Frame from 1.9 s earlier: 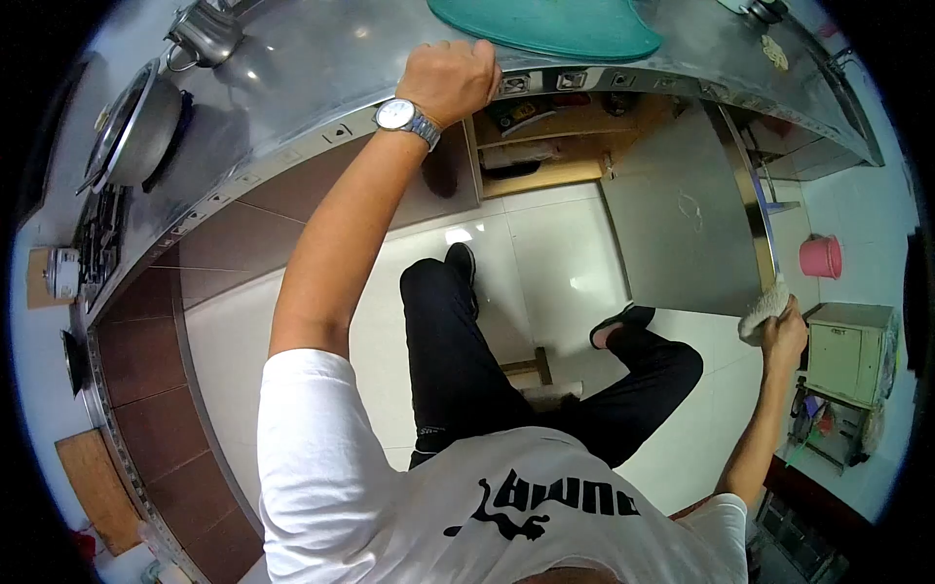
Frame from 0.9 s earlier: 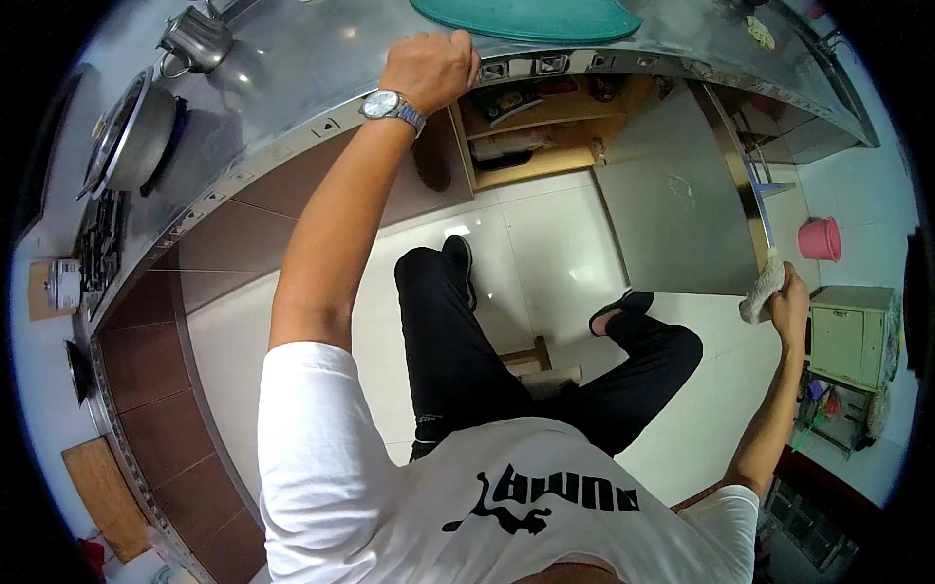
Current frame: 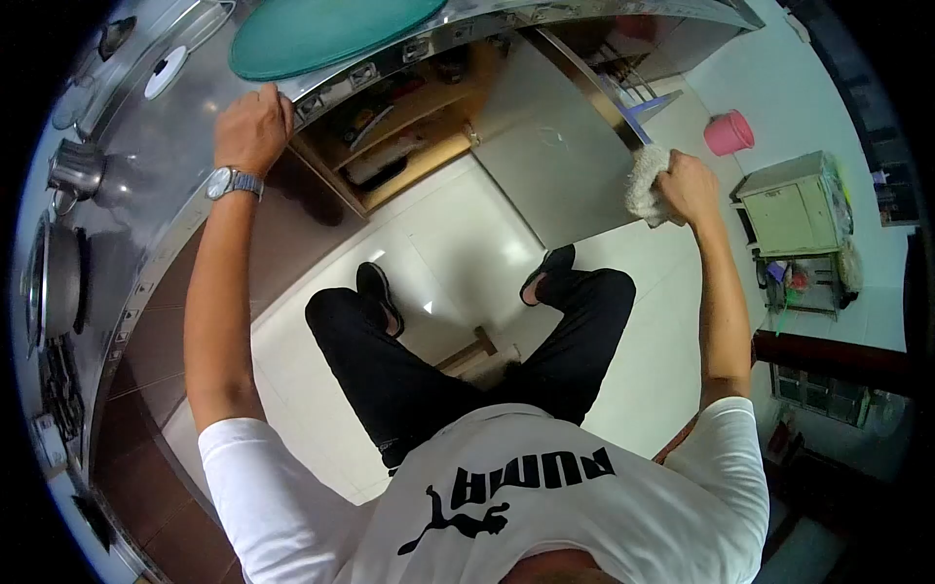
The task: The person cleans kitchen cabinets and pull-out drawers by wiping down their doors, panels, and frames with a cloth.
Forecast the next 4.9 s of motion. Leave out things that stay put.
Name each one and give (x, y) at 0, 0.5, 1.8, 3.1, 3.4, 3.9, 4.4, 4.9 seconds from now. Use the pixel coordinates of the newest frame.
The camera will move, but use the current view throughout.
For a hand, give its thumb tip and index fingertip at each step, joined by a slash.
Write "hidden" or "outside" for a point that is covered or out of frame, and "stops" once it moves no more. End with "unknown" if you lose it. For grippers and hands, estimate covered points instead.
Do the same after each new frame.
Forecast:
white cleaning cloth: (646, 182) (568, 86) (633, 233) (465, 102) (437, 89) (408, 101) (350, 128) (484, 69)
brown cabinet door with steel back: (558, 149) (558, 145) (548, 159) (410, 157) (391, 156) (386, 156) (389, 135) (389, 135)
right hand: (667, 173)/(673, 169) (583, 79)/(594, 73) (646, 232)/(639, 209) (467, 113)/(468, 88) (441, 101)/(454, 68) (412, 103)/(426, 67) (359, 121)/(367, 118) (492, 65)/(491, 55)

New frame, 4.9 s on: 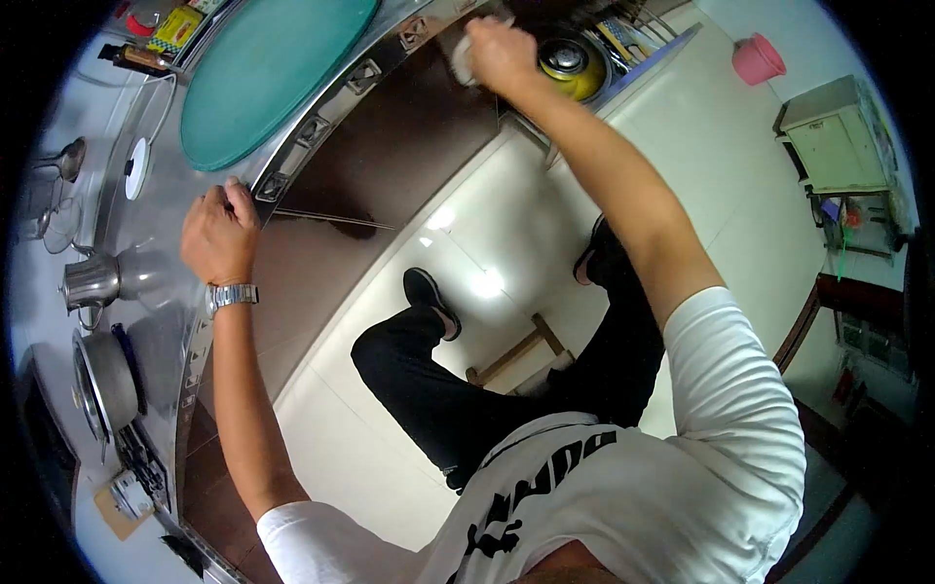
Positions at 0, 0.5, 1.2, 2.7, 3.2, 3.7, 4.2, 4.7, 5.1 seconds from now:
white cleaning cloth: (465, 58) (382, 119) (459, 65) (497, 110) (500, 92) (495, 111) (461, 163) (489, 133) (394, 227)
left hand: (232, 179)/(225, 204) (232, 179)/(225, 201) (230, 182)/(223, 198) (212, 199)/(201, 217) (189, 221)/(174, 227) (188, 232)/(165, 233) (196, 236)/(167, 227) (200, 227)/(173, 230) (189, 254)/(161, 243)
right hand: (472, 51)/(468, 40) (385, 107)/(417, 72) (481, 30)/(486, 23) (479, 122)/(496, 110) (502, 99)/(502, 89) (494, 117)/(503, 114) (462, 162)/(464, 160) (481, 138)/(484, 141) (395, 216)/(394, 217)

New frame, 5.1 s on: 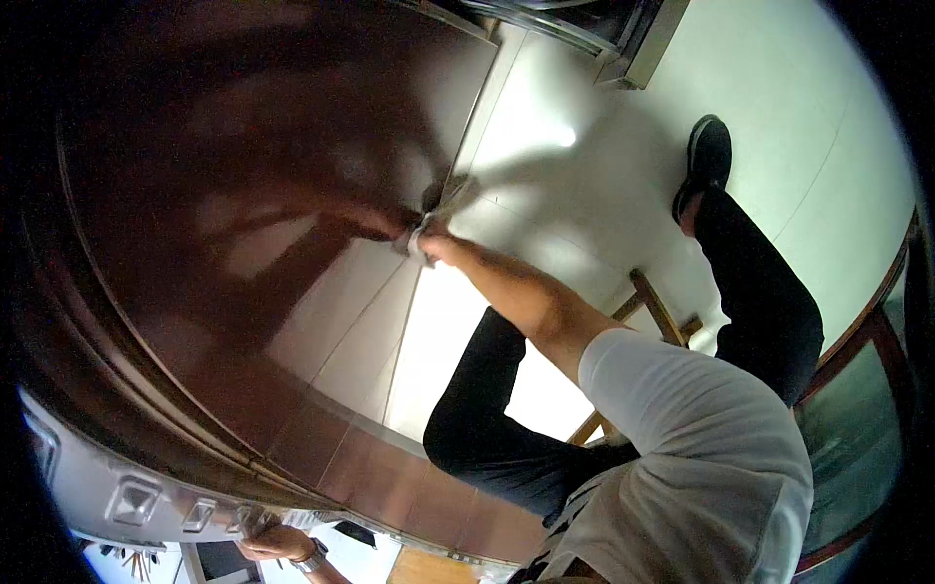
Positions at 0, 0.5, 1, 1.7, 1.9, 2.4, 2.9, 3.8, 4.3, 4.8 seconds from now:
white cleaning cloth: (421, 237) (453, 137) (347, 335) (577, 190) (641, 210) (639, 395) (680, 396) (685, 391) (697, 386) (766, 292)
small wooden stool: (646, 321) (646, 321) (646, 321) (646, 321) (646, 321) (646, 321) (659, 354) (667, 336) (659, 343) (703, 276)
left hand: (249, 511)/(229, 525) (237, 526)/(220, 512) (231, 526)/(231, 506) (230, 517)/(236, 504) (229, 511)/(235, 499) (227, 511)/(232, 497) (226, 505)/(229, 494) (215, 523)/(224, 498) (217, 479)/(212, 471) (232, 482)/(226, 472)
right hand: (414, 227)/(416, 220) (449, 155)/(454, 145) (350, 342)/(353, 324) (605, 209)/(573, 173) (673, 221)/(654, 173) (650, 394)/(642, 381) (685, 422)/(684, 401) (701, 410)/(704, 389) (702, 409)/(708, 392) (781, 314)/(784, 305)

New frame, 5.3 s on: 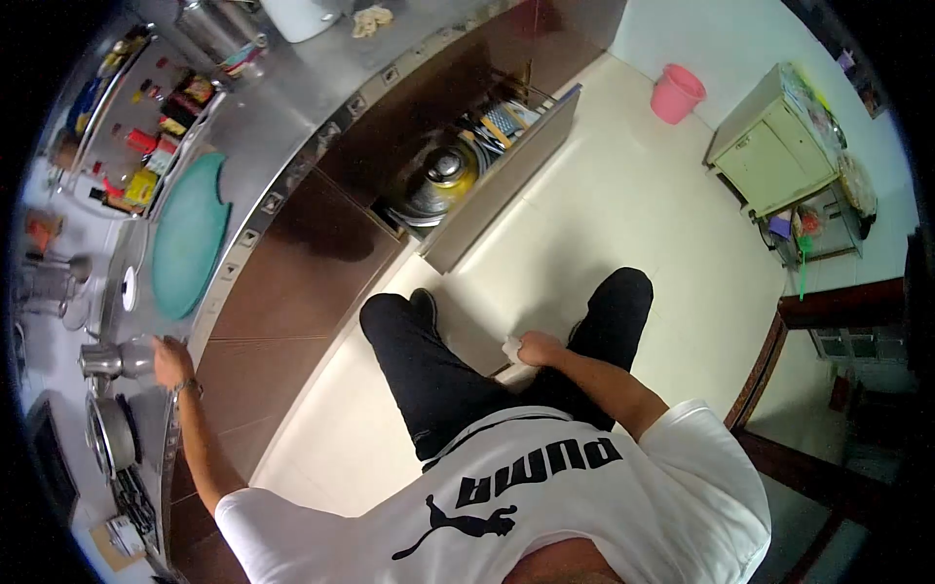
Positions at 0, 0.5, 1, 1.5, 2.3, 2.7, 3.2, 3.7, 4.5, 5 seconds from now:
white cleaning cloth: (513, 349) (511, 352) (511, 327) (526, 290) (518, 281) (521, 280) (508, 283) (514, 287) (481, 183) (417, 97)
small wooden stool: (511, 377) (501, 378) (513, 364) (516, 345) (494, 333) (490, 340) (494, 332) (524, 330) (523, 318) (523, 318)
brown drawer with pot lids and utensils: (472, 171) (472, 171) (472, 171) (472, 171) (472, 171) (472, 171) (472, 171) (472, 171) (470, 161) (449, 153)
left hand: (168, 333)/(159, 335) (313, 175)/(280, 146) (282, 177)/(261, 157) (299, 156)/(291, 148) (296, 159)/(276, 156) (298, 157)/(278, 154) (294, 166)/(272, 152) (304, 113)/(280, 131) (295, 117)/(281, 137) (294, 116)/(283, 136)
right hand: (522, 352)/(526, 347) (520, 355)/(524, 355) (523, 342)/(524, 343) (541, 296)/(543, 298) (526, 298)/(524, 294) (518, 300)/(515, 297) (517, 298)/(514, 296) (528, 293)/(527, 289) (488, 188)/(481, 188) (426, 72)/(413, 75)

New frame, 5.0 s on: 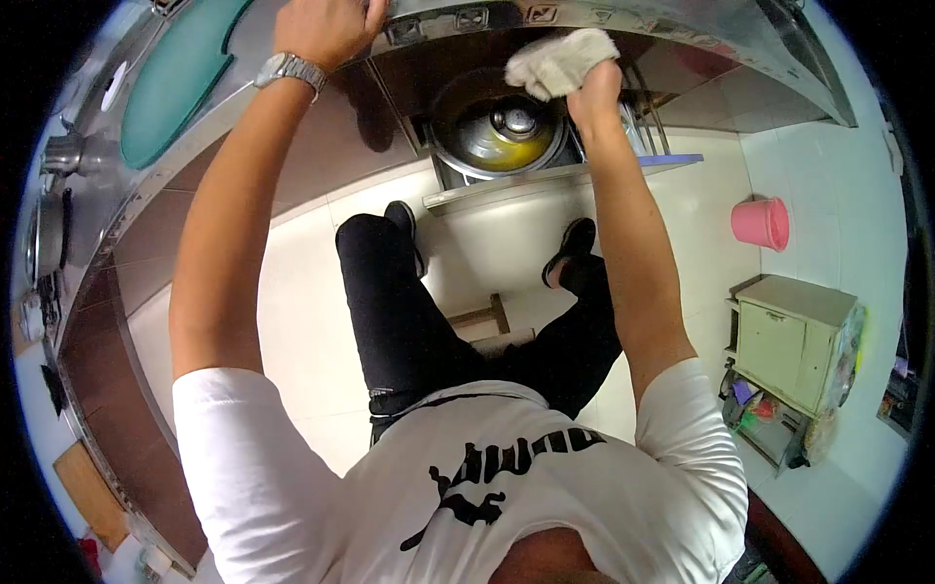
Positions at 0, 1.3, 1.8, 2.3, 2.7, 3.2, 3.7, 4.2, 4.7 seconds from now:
white cleaning cloth: (558, 63) (503, 172) (529, 102) (499, 165) (496, 142) (502, 133) (564, 72) (574, 50) (573, 47)
brown drawer with pot lids and utensils: (541, 150) (532, 139) (546, 134) (547, 134) (549, 125) (546, 112) (538, 117) stops
left hand: outside/(354, 5) outside/(353, 13) outside/(358, 8) outside outside outside outside stops
right hand: (593, 47)/(576, 36) (509, 152)/(505, 151) (552, 82)/(533, 76) (510, 144)/(505, 146) (502, 126)/(502, 127) (510, 119)/(503, 112) (598, 57)/(578, 45) (613, 34)/(595, 18) (611, 28)/(600, 24)

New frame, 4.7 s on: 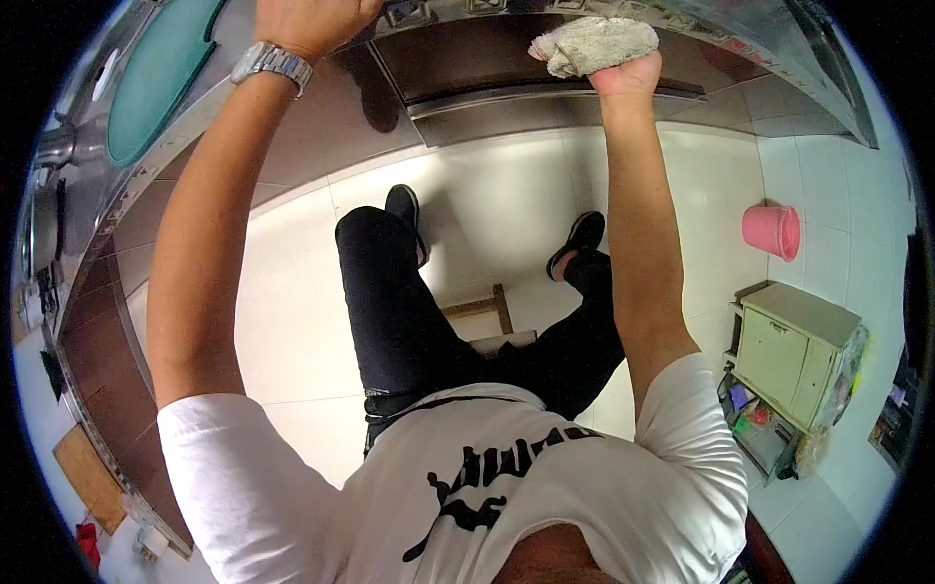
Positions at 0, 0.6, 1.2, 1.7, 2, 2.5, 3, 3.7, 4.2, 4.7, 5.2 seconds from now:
white cleaning cloth: (593, 45) (610, 62) (653, 204) (668, 267) (411, 241) (610, 196) (576, 209) (801, 204) (796, 183) (785, 184) (785, 193)
brown drawer with colorful bowls: (519, 53) (531, 59) (587, 113) (587, 109) (587, 109) (587, 109) (587, 109) (587, 109) (587, 109) (577, 106) (576, 97)
left hand: outside outside outside outside outside outside outside outside outside outside (371, 3)/(340, 6)
right hand: (638, 27)/(626, 22) (652, 50)/(633, 34) (700, 192)/(676, 166) (658, 265)/(725, 194) (439, 230)/(410, 191) (650, 195)/(631, 151) (630, 196)/(617, 161) (811, 234)/(812, 222) (801, 191)/(811, 179) (812, 194)/(810, 191) (812, 200)/(810, 182)

